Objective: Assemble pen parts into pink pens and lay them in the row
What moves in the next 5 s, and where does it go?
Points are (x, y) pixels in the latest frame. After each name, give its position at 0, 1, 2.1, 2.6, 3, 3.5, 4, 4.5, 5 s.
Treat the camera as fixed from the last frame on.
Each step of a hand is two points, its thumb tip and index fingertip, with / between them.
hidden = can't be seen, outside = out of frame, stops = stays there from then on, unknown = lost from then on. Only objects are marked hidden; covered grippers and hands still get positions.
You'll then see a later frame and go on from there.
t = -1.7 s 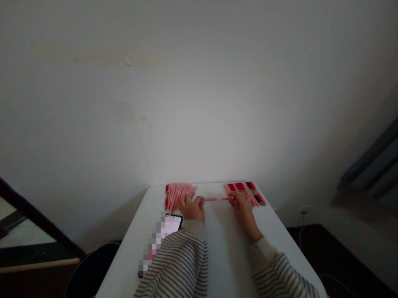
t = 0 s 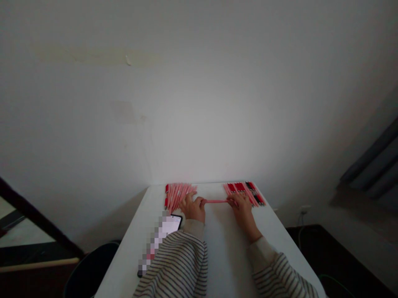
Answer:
pink pen with refill: (218, 201) (220, 202) (220, 203) (219, 199) (226, 201) (229, 202) stops
left hand: (203, 199)/(203, 201) (206, 205)/(207, 206) (207, 204)/(208, 207) (206, 201)/(205, 202) (216, 206)/(213, 208) (213, 207)/(210, 205) (214, 215)/(211, 206) stops
right hand: (229, 200)/(228, 200) (233, 198)/(230, 198) (234, 198)/(231, 197) (232, 198)/(231, 196) (236, 192)/(233, 192) (244, 190)/(239, 194) stops

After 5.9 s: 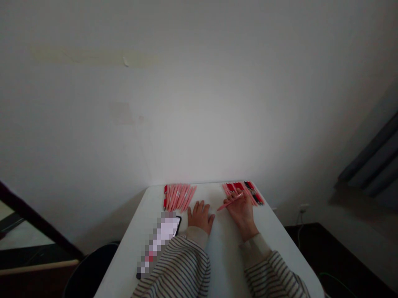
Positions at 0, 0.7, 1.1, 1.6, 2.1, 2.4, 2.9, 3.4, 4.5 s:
pink pen with refill: (230, 202) (231, 200) (234, 199) (222, 203) (218, 207) (215, 204) (215, 204) (222, 198) (227, 193)
left hand: (212, 215)/(209, 206) (212, 215)/(209, 206) (210, 214)/(208, 206) (208, 204)/(207, 196) (207, 203)/(207, 202) (201, 200)/(201, 199) (202, 199)/(201, 197) (213, 194)/(208, 187) (223, 191)/(220, 187)
right hand: (243, 190)/(239, 192) (232, 195)/(233, 191) (233, 195)/(231, 192) (225, 205)/(218, 200) (221, 209)/(214, 204) (224, 207)/(219, 204) (226, 209)/(220, 205) (231, 206)/(228, 201) (230, 200)/(230, 199)

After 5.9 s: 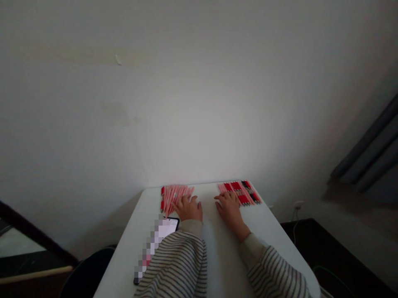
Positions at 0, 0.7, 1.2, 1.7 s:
pink pen: (190, 194) (191, 195) (208, 198) (210, 201)
left hand: (198, 204)/(196, 198) (188, 203)/(185, 201) (199, 201)/(198, 201) (203, 203)/(202, 200)

